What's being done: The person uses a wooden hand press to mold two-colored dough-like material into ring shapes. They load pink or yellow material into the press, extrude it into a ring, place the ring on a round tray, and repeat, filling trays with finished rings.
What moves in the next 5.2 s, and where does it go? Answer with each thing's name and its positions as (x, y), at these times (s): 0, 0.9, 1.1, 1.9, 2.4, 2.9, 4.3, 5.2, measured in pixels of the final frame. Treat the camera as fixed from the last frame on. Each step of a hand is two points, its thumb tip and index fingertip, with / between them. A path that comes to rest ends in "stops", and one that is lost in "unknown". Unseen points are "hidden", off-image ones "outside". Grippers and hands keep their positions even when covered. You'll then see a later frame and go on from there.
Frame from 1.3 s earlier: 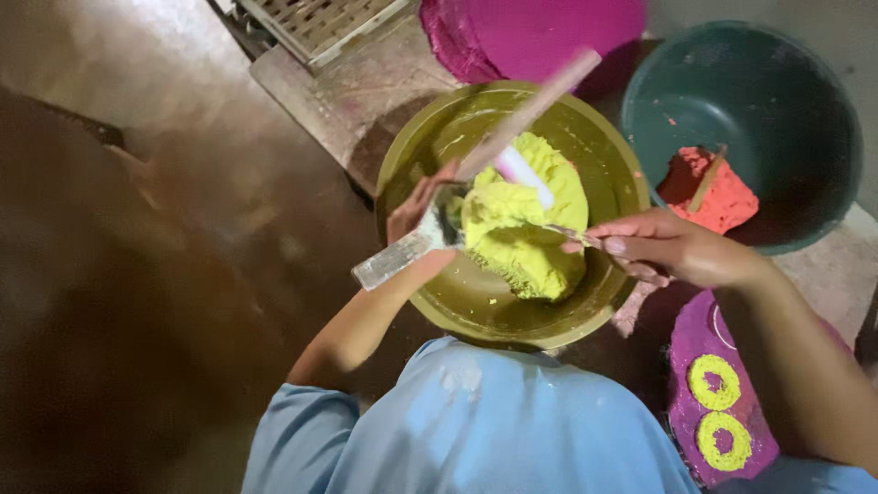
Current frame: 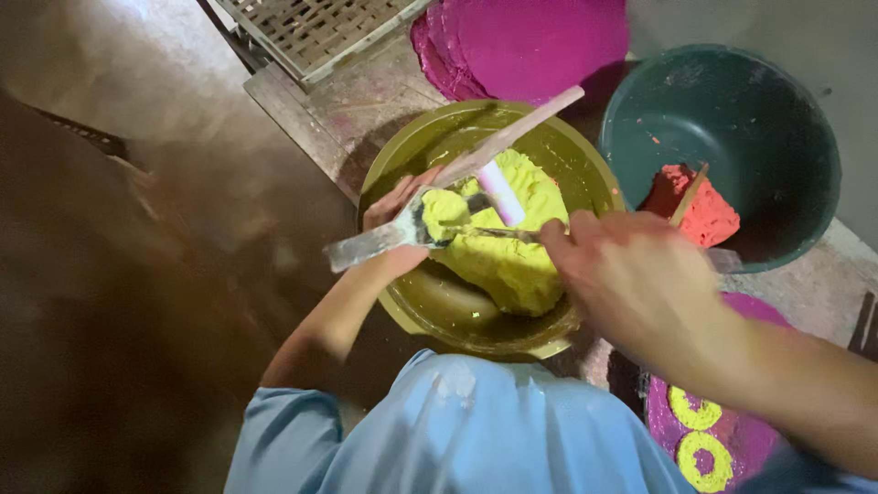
wooden hand press with brass barrel: (439, 213) (449, 211) (410, 186) (433, 171) (612, 243) (655, 455) outside (776, 489)
metal spoon: (505, 233) (521, 241) (509, 210) (493, 239) (537, 249) stops
thin white guide ring: (714, 341) (714, 341) (714, 341) (714, 341) (714, 341) (714, 341) (665, 394) (695, 415)
small lump of yellow dough: (444, 214) (456, 213) (416, 188) (449, 193) (595, 225) hidden hidden hidden
left hand: (446, 213)/(446, 179) (463, 218)/(454, 165) (426, 194)/(408, 152) (434, 177)/(392, 122) (533, 299)/(553, 284) (631, 418)/(652, 415) (642, 417)/(650, 414) (725, 375)/(794, 364)
right hand: (571, 272)/(564, 253) (492, 251)/(490, 231) (543, 235)/(530, 208) (499, 251)/(487, 216) (679, 247)/(659, 175) outside outside outside

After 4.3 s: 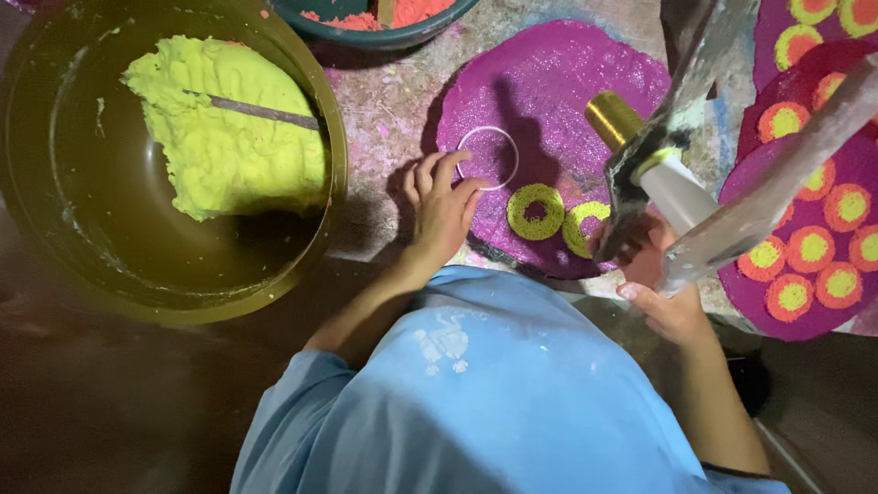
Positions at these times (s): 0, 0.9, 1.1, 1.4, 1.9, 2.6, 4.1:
wooden hand press with brass barrel: (669, 181) (560, 189) (569, 167) (563, 163) (515, 153) (508, 136) (716, 221)
left hand: (483, 195)/(488, 186) (421, 115)/(461, 46) (424, 95)/(450, 39) (433, 86)/(457, 48) (389, 73)/(413, 59) (401, 23)/(429, 42) (465, 135)/(438, 70)
right hand: (620, 289)/(640, 208) (673, 225)/(612, 219) (673, 201)/(638, 193) (667, 193)/(630, 190) (596, 177)/(583, 222) (564, 167)/(569, 201) (754, 301)/(648, 260)

